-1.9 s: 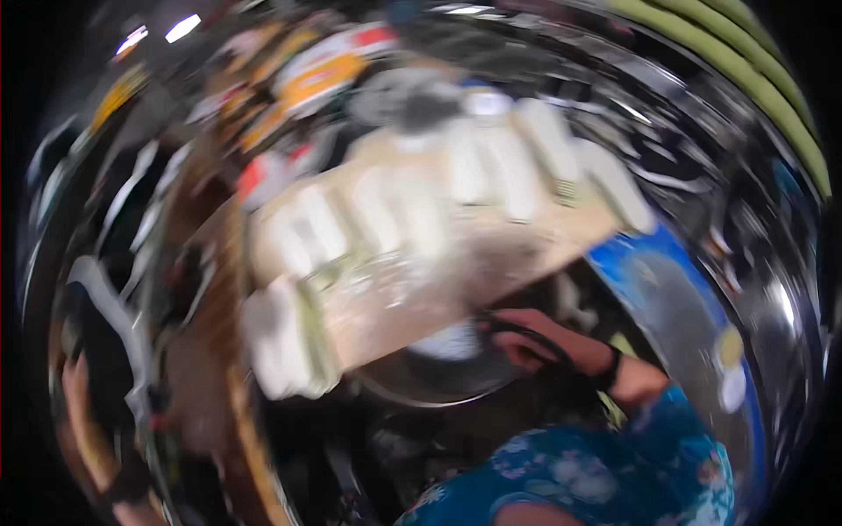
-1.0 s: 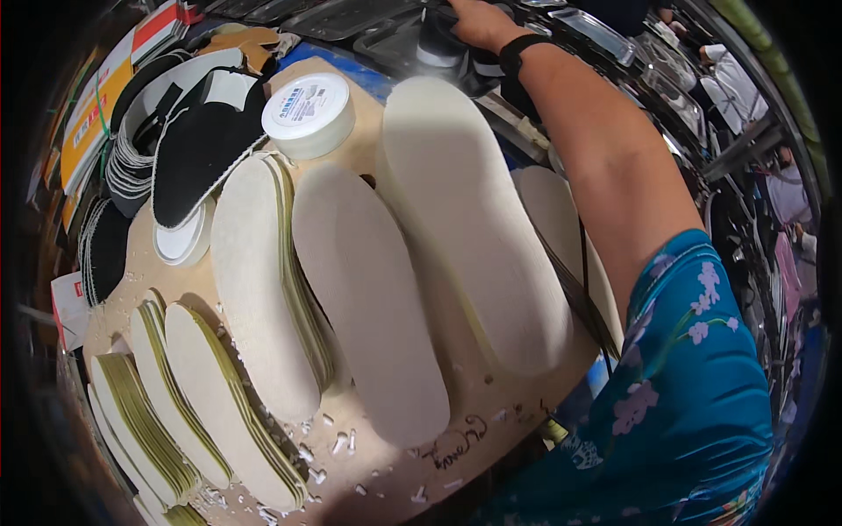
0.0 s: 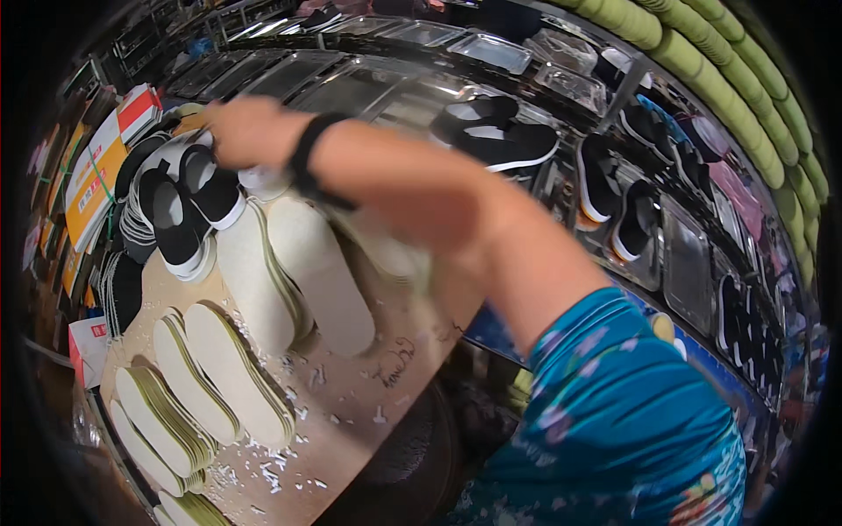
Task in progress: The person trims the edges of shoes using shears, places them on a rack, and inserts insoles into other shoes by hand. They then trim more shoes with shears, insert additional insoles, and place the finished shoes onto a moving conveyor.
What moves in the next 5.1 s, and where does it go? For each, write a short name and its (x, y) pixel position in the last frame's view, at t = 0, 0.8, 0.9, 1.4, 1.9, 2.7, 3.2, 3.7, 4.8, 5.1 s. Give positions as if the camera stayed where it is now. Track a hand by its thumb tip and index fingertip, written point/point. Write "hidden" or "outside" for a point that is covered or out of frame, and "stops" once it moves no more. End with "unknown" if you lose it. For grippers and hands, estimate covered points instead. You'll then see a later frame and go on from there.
metal shears with black handles: hidden (556, 62) (582, 114) outside (467, 495) (476, 495) (488, 482) (451, 509) (485, 507) outside
pair of black slip-ons with black soles: (500, 131) (533, 121) (527, 173) (354, 501) (362, 490) (368, 492) (361, 496) outside outside outside
left hand: outside (409, 522)/(400, 518) (407, 520)/(393, 512) outside (381, 510)/(379, 511) (385, 505)/(387, 506) (379, 515)/(381, 517) outside outside outside
right hand: (231, 149)/(226, 129) (530, 81)/(547, 58) (536, 146)/(547, 87) outside (472, 512)/(452, 493) (477, 512)/(460, 486) (475, 500)/(457, 473) outside/(434, 500) (498, 522)/(476, 503) outside

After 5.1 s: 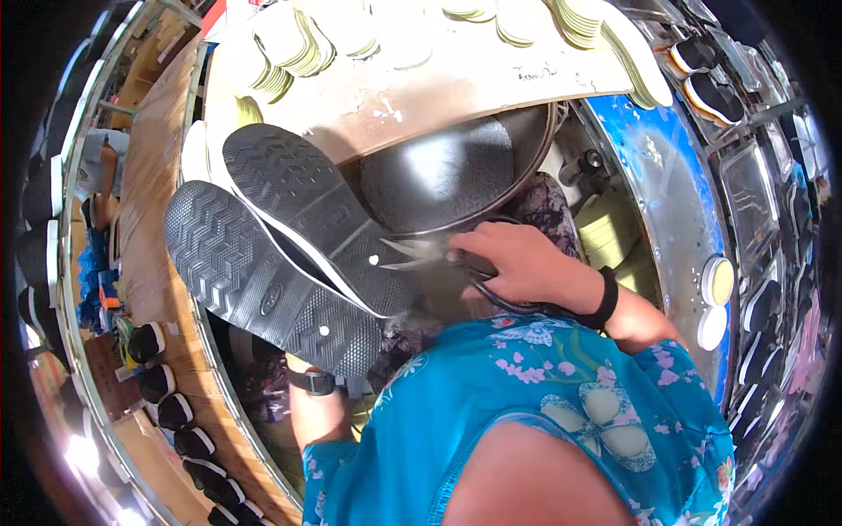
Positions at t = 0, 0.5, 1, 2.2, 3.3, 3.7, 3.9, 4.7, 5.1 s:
metal shears with black handles: (450, 255) (478, 264) (470, 241) (666, 36) (487, 166) (381, 257) (391, 264) (445, 220) (477, 241)
pair of black slip-ons with black soles: (292, 250) (320, 243) (275, 258) hidden (184, 483) stops
pair of black shoes with orange soles: (705, 79) (705, 79) hidden (691, 31) (714, 40) (304, 242) (305, 255) (324, 298) (340, 279)
left hand: (309, 281)/(337, 258) (353, 265)/(384, 244) (303, 260)/(297, 234) (414, 235)/(411, 217) (452, 217)/(442, 210) (372, 204)/(348, 178) (373, 217)/(351, 212) (320, 306)/(321, 283) (308, 309)/(313, 290)
right hand: (470, 295)/(456, 244) (487, 300)/(474, 260) (473, 275)/(457, 233) (668, 50)/(680, 24) unknown

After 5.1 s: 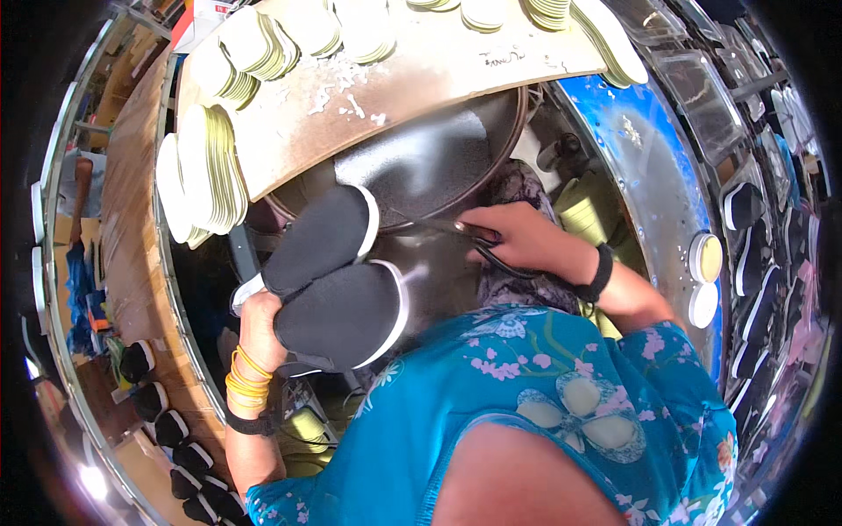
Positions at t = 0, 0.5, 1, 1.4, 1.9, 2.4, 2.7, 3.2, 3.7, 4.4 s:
metal shears with black handles: (467, 231) (468, 239) (391, 243) (420, 257) (413, 271) (402, 245) (397, 260) (637, 144) (740, 163) (395, 211)
pair of black shoes with orange soles: (329, 279) (324, 246) (210, 267) (269, 280) (279, 271) (165, 420) hidden hidden hidden hidden
pair of black slip-ons with black soles: (746, 230) (746, 230) (746, 230) (746, 230) (746, 230) (746, 230) (746, 230) (746, 230) (739, 160) (484, 78)
left hand: (300, 311)/(303, 290) (296, 284)/(295, 267) (285, 290)/(297, 277) (341, 255)/(357, 242) (339, 242)/(358, 225) (188, 406)/(185, 402) (162, 456)/(147, 451) (355, 246)/(353, 219) (431, 231)/(414, 221) (348, 184)/(360, 164)
right hand: (474, 262)/(461, 229) (473, 269)/(464, 232) (407, 287)/(389, 235) (443, 283)/(429, 245) (448, 287)/(423, 251) (406, 277)/(391, 238) (393, 291)/(383, 249) (642, 163)/(641, 125) (738, 184)/(754, 158) (483, 217)/(448, 144)

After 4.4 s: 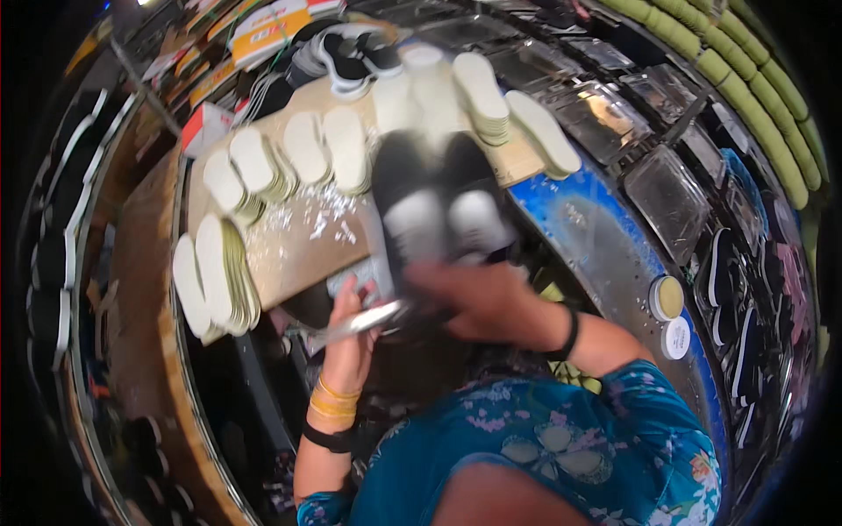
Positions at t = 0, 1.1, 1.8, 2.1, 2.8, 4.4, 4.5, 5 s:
metal shears with black handles: (392, 312) (407, 296) (439, 329) (458, 320) (422, 341) (413, 330) (462, 291) (716, 222)
pair of black slip-ons with black soles: (441, 217) (329, 364) (339, 349) (327, 341) (304, 342) hidden hidden hidden
pair of black shoes with white-edged black soles: (721, 283) (721, 283) (721, 283) (721, 283) (721, 283) hidden hidden (710, 225)
left hand: (355, 295)/(360, 280) (312, 390)/(309, 372) (310, 378)/(309, 360) (296, 365)/(304, 351) (307, 369)/(317, 349) outside (254, 461)/(238, 444) (435, 334)/(424, 310)
right hand: (451, 310)/(422, 266) (418, 329)/(402, 285) (457, 360)/(435, 317) (462, 349)/(453, 314) (432, 364)/(419, 335) (421, 345)/(412, 317) (465, 315)/(454, 287) (720, 227)/(726, 215)

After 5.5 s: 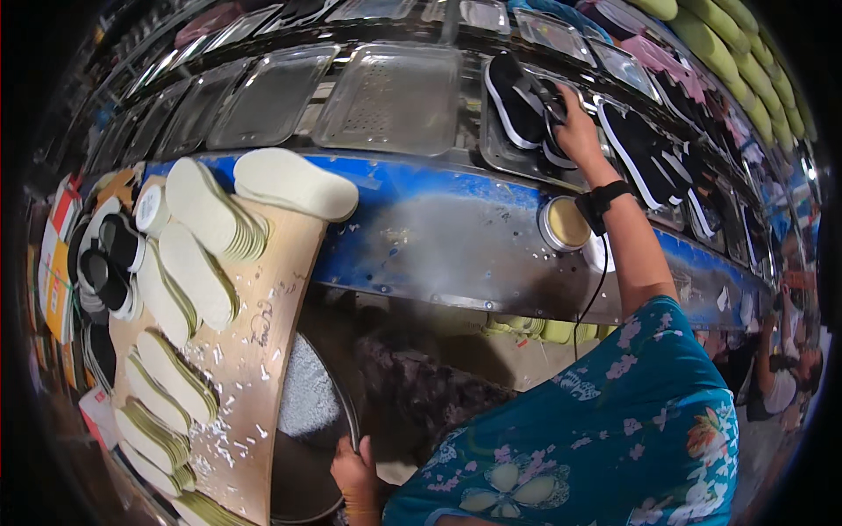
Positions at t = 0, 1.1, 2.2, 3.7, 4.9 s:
metal shears with black handles: (549, 99) outside (307, 484) (350, 513) (331, 517)
pair of black shoes with white-edged black soles: (533, 108) (289, 514) outside outside outside
left hand: (365, 441)/(352, 443) (304, 501)/(279, 509) outside outside/(308, 515) outside
right hand: (562, 128)/(563, 93) (354, 524)/outside (348, 503)/(296, 480) (380, 516)/(347, 505) outside/(337, 514)

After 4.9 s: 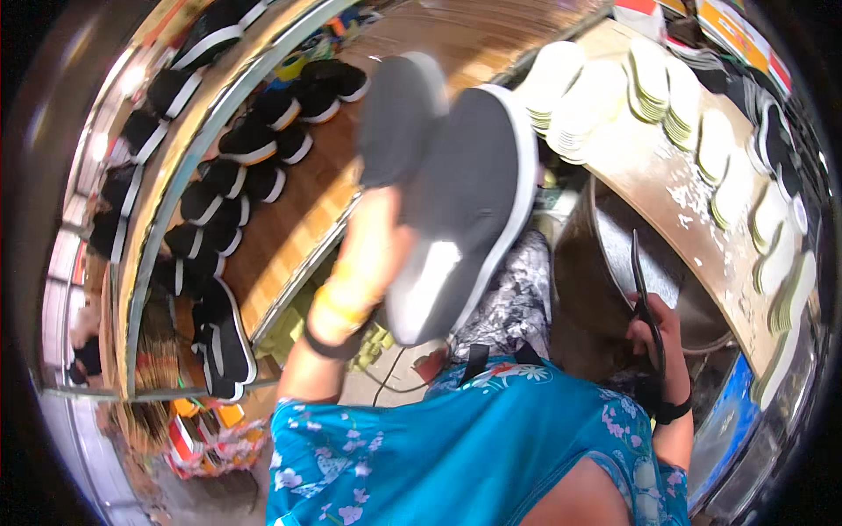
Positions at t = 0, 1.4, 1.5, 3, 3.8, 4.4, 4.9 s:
metal shears with black handles: (643, 300) outside outside (737, 298) (706, 353) (676, 278) (681, 288)
pair of large black shoes with thick white trim: hidden outside outside (700, 271) (624, 243) (564, 239) (583, 248)
left hand: (397, 227)/(395, 203) (641, 333)/(647, 313) (640, 332)/(645, 313) (672, 290)/(670, 295) (609, 232)/(601, 239) (550, 239)/(560, 237) (559, 261)/(567, 257)

